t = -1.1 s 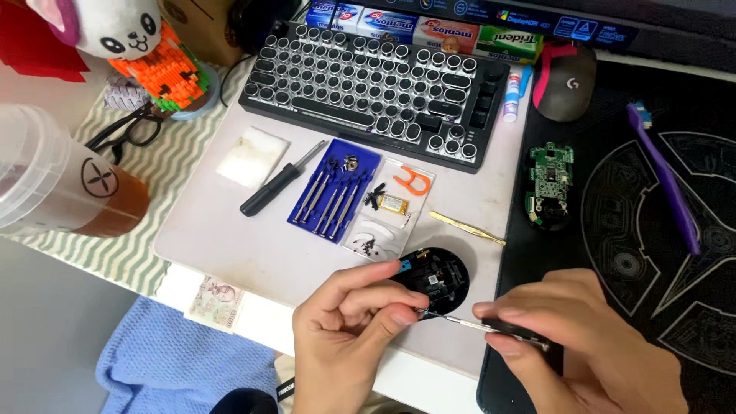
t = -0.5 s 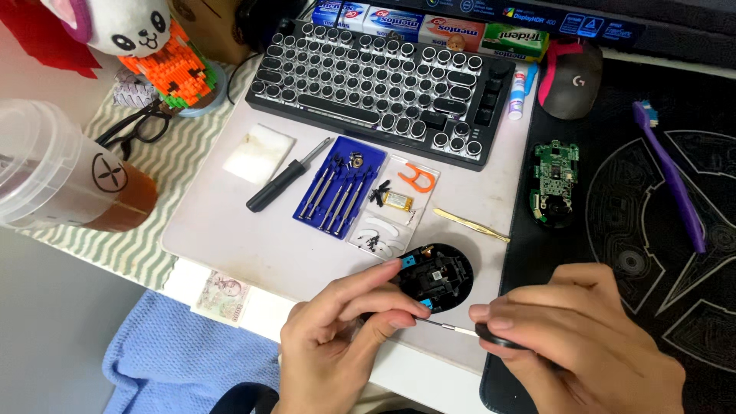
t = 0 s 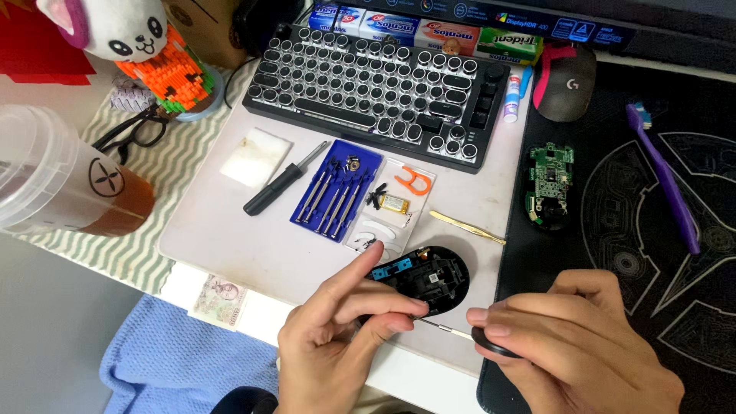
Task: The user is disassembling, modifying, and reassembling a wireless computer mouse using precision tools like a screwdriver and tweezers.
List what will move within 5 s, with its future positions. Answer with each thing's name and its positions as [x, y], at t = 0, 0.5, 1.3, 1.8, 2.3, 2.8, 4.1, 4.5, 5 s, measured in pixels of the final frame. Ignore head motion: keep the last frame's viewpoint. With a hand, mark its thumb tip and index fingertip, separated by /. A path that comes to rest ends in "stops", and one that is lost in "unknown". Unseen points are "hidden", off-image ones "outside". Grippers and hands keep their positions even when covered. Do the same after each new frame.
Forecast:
thin silver precision screwdriver: [460, 334] [461, 332] [646, 215] [519, 245] [512, 245] [510, 246] [521, 239] [524, 255] [531, 280]
round black mouse cover: [496, 344] [495, 341] [673, 210] [538, 244] [530, 245] [528, 245] [537, 236] [539, 251] [552, 261]
opened black mouse shell with blue parts: [419, 283] [418, 283] [411, 289] [415, 290] [417, 288] [417, 288] [425, 289] [382, 289] [382, 289]
left hand: [403, 315]/[378, 246] [399, 313]/[374, 240] [423, 339]/[387, 271] [443, 333]/[406, 259] [446, 349]/[409, 277] [421, 295]/[418, 287] [451, 283]/[442, 253] [532, 269]/[553, 223] [573, 288]/[555, 247]
right hand: [493, 313]/[493, 326] [490, 321]/[488, 325] [642, 218]/[669, 193] [530, 253]/[535, 236] [525, 251]/[530, 234] [521, 253]/[525, 239] [544, 247]/[532, 224] [543, 266]/[534, 229] [567, 274]/[555, 223]

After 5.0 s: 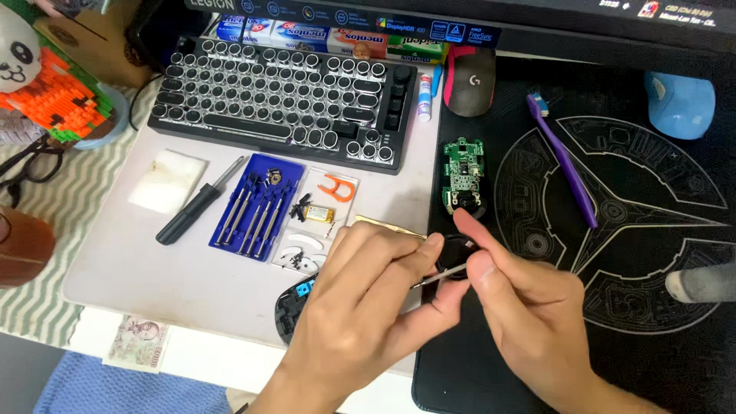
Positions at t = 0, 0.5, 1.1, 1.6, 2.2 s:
thin silver precision screwdriver: [446, 274] [442, 287] [432, 285] [442, 235] [423, 242]
round black mouse cover: [455, 255] [447, 271] [432, 262] [458, 221] [433, 231]
opened black mouse shell with blue parts: [299, 306] [299, 306] [299, 306] [299, 306] [330, 301]
left hand: [467, 281]/[444, 245] [467, 303]/[442, 248] [448, 283]/[400, 280] [367, 339]/[315, 262] [341, 349]/[291, 288]
right hand: [475, 264]/[464, 216] [474, 266]/[452, 235] [458, 275]/[446, 234] [459, 236]/[464, 194] [433, 247]/[429, 210]

